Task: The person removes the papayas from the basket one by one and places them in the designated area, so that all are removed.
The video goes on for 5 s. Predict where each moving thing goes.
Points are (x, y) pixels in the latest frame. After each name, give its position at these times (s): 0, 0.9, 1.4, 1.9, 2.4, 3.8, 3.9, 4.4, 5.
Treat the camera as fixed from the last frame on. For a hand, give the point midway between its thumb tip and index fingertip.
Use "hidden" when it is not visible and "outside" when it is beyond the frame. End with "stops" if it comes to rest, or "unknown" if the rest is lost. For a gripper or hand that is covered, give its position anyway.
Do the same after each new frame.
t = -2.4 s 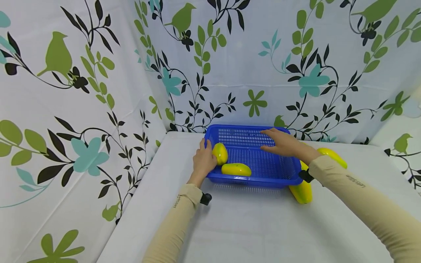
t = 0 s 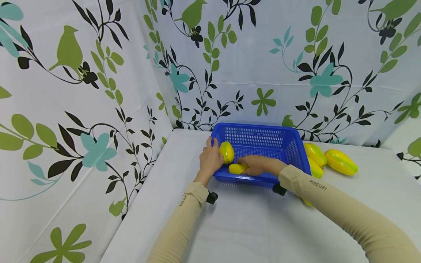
yellow papaya: (243, 169) (253, 162) (270, 154) (293, 150) (323, 158) (342, 180) stops
right hand: (234, 169) (245, 159) (262, 151) (285, 147) (315, 154) (333, 175) (333, 175) (333, 173) (321, 160)

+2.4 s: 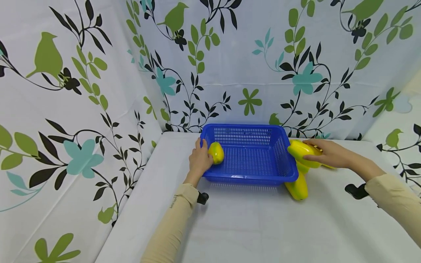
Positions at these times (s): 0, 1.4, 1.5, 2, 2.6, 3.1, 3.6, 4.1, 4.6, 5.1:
yellow papaya: (305, 153) (325, 174) (325, 174) (324, 173) stops
right hand: (299, 150) (318, 169) (317, 169) (317, 167) (305, 155) (279, 146) (255, 142) (237, 147) (219, 147) (210, 151)

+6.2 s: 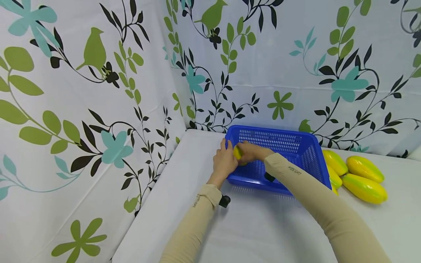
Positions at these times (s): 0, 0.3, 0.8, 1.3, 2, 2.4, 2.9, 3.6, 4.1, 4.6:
yellow papaya: (239, 153) (240, 153) (245, 152) (254, 151) (294, 150) (327, 162) (347, 174) (362, 194) (359, 203) (356, 204)
right hand: (232, 156) (232, 155) (238, 153) (249, 151) (288, 151) (318, 161) (340, 173) (351, 194) (349, 201) (346, 202)

